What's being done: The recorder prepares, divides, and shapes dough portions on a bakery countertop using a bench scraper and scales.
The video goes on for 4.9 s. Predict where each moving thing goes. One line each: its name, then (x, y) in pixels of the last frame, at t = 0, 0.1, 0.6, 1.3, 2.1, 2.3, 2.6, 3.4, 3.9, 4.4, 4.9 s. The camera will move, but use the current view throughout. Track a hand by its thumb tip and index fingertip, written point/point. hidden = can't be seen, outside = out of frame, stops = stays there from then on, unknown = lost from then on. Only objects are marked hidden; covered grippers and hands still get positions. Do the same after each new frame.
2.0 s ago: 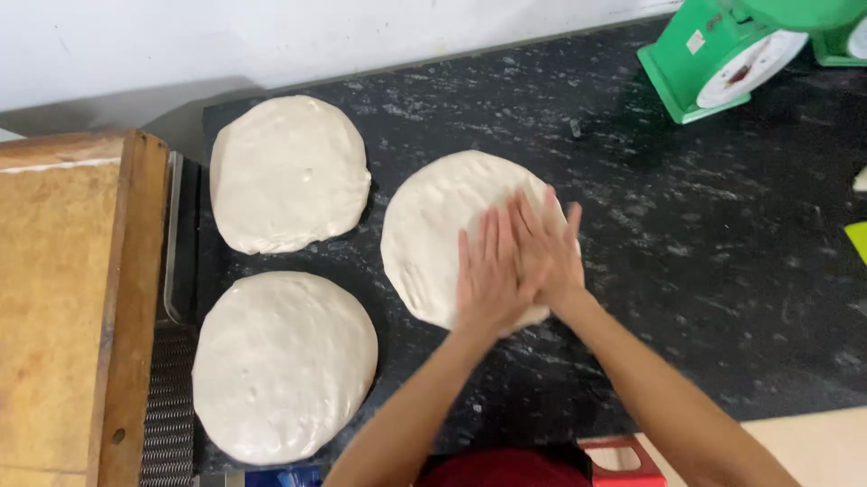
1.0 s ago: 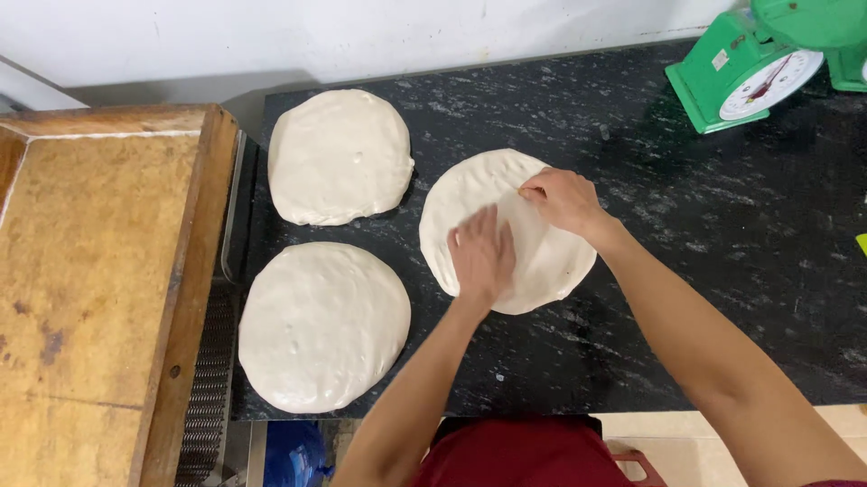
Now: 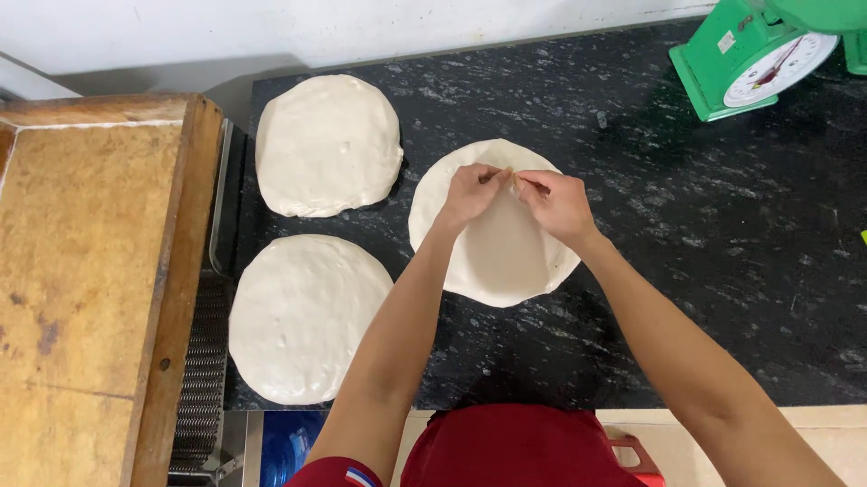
left hand: (507, 174)/(503, 177) (507, 172)/(504, 176) (503, 173)/(505, 173) (481, 181)/(480, 172) (455, 200)/(428, 174) (451, 200)/(427, 173) (450, 200)/(422, 173) (433, 199)/(410, 169) (475, 172)/(455, 144) (471, 195)/(454, 163) (489, 228)/(464, 189)
right hand: (521, 187)/(518, 175) (521, 185)/(517, 173) (518, 177)/(513, 174) (574, 137)/(571, 146) (420, 90)/(419, 104) (490, 49)/(488, 74) (307, 84)/(317, 66) (414, 164)/(419, 132) (472, 178)/(478, 139) (466, 197)/(476, 155) (469, 201)/(474, 159)

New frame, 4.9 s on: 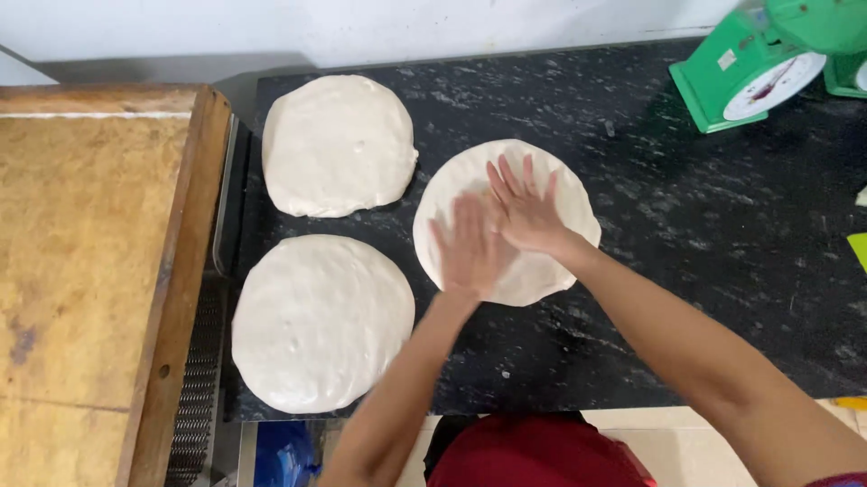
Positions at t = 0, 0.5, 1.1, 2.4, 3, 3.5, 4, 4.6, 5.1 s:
left hand: (510, 231)/(484, 192) (539, 273)/(515, 234) (542, 293)/(532, 272) (528, 288)/(508, 294) (518, 284)/(509, 298) (512, 280)/(509, 296) (508, 279)/(501, 300) (515, 278)/(515, 294) (509, 267)/(518, 274)
right hand: (487, 205)/(491, 163) (527, 201)/(529, 169) (549, 250)/(546, 218) (539, 300)/(537, 295) (527, 298)/(521, 294) (528, 303)/(522, 296) (530, 303)/(522, 294) (543, 301)/(532, 295) (537, 275)/(530, 271)

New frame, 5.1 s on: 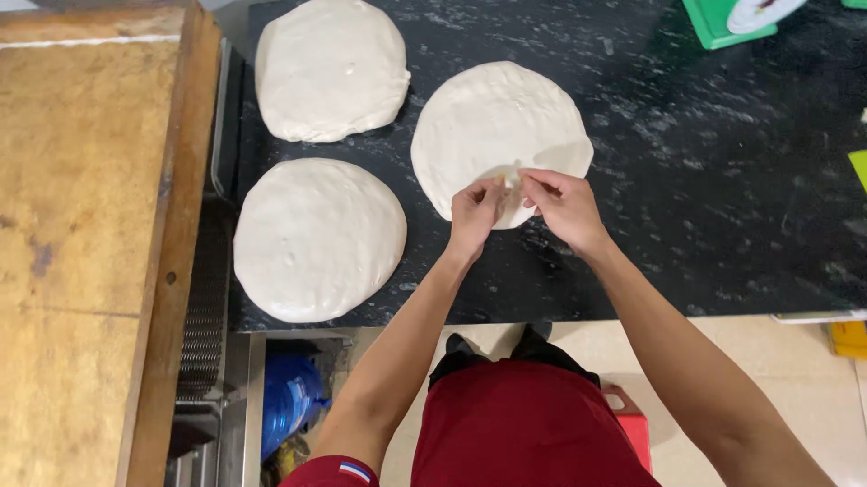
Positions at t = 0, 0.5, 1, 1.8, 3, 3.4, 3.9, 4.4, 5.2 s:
left hand: (499, 179)/(508, 188) (500, 181)/(510, 190) (488, 173)/(502, 194) (487, 198)/(482, 201) (526, 95)/(501, 46) (502, 73)/(489, 37) (469, 69)/(450, 32) (449, 122)/(424, 86) (510, 187)/(495, 152)
right hand: (525, 182)/(519, 182) (521, 176)/(514, 179) (515, 187)/(509, 173) outside (497, 122)/(502, 70) (494, 76)/(507, 42) (470, 73)/(476, 39) (435, 94)/(444, 53) (496, 127)/(499, 94)

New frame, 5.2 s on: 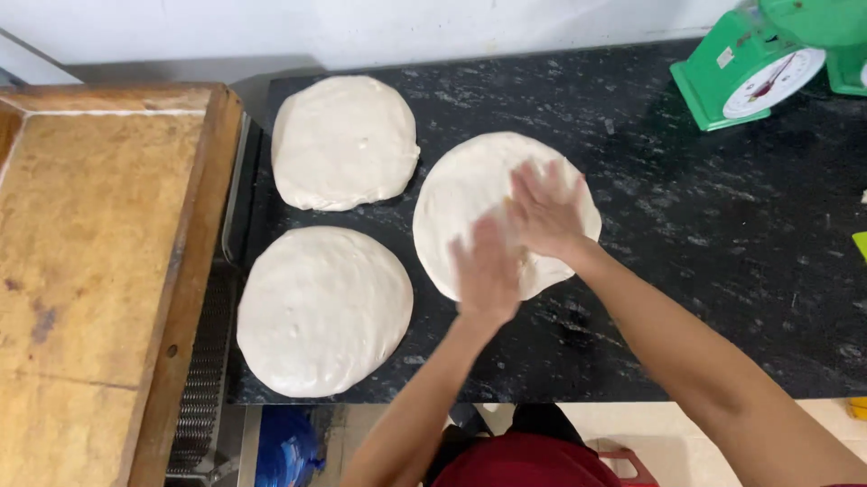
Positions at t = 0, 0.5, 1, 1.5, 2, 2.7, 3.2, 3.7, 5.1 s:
lime green bench scraper: (862, 245) (862, 245) (862, 245) (862, 245) outside outside outside outside outside
left hand: (516, 266)/(502, 230) (591, 302)/(576, 255) (588, 291)/(563, 242) (549, 295)/(532, 248) (615, 288)/(604, 248) outside outside outside outside
right hand: (503, 204)/(505, 171) (558, 211)/(562, 174) (513, 141)/(520, 114) (595, 143)/(608, 107) outside outside outside outside outside

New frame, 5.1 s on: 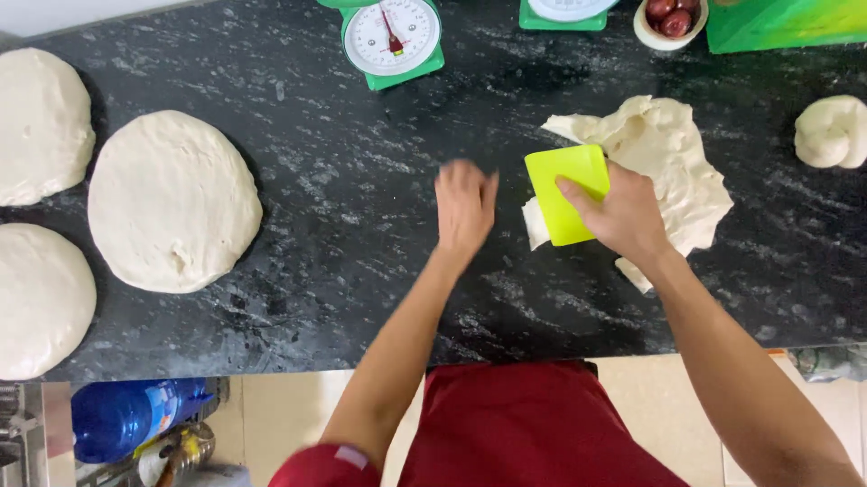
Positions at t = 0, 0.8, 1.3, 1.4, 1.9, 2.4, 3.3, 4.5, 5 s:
lime green bench scraper: (568, 193) (642, 171) (641, 190) (622, 196) (567, 218) (635, 196) (640, 198) (682, 182) (655, 190)
small dough ball: hidden (523, 50) (532, 142) (534, 158) (541, 228) (499, 248) (458, 200) hidden hidden
left hand: (487, 185)/(476, 187) (543, 64)/(529, 15) (571, 13)/(555, 2) (564, 74)/(556, 58) (544, 231)/(544, 207) (528, 247)/(511, 230) (500, 201)/(490, 196) unknown
right hand: (564, 184)/(576, 166) (607, 173)/(618, 162) (609, 196)/(620, 187) (596, 197)/(611, 188) (554, 213)/(572, 210) (615, 184)/(624, 171) (605, 188)/(614, 174) (635, 182)/(642, 171) (629, 191)/(641, 182)

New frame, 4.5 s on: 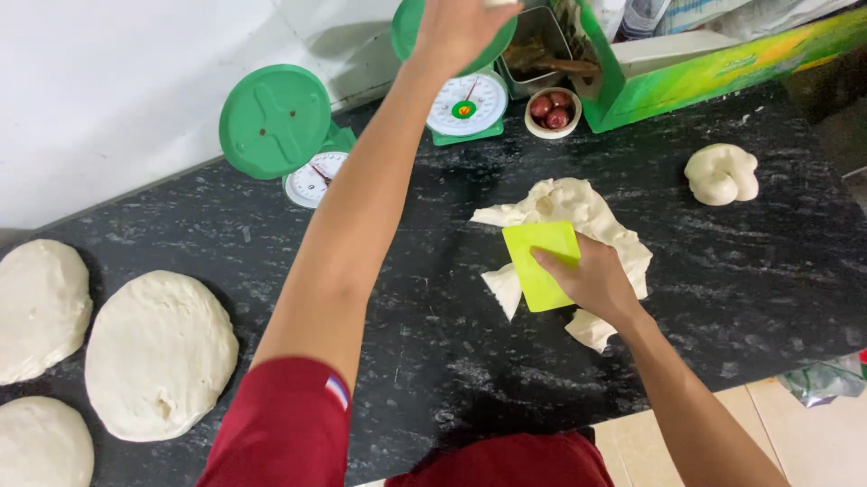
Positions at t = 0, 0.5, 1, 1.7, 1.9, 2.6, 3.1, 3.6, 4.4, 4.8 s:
lime green bench scraper: (543, 264) (540, 269) (538, 274) (489, 278) (535, 256) (541, 268) (531, 270) (511, 277) (565, 254) (541, 228)
small dough ball: hidden hidden hidden hidden hidden (448, 267) (435, 291) (420, 317) (240, 319) (245, 312)
right hand: (537, 256)/(546, 242) (536, 264)/(549, 251) (525, 270)/(540, 255) (492, 268)/(504, 263) (521, 251)/(535, 244) (534, 259)/(548, 249) (523, 262)/(537, 249) (496, 274)/(510, 257) (543, 258)/(556, 240) (544, 237)/(564, 224)

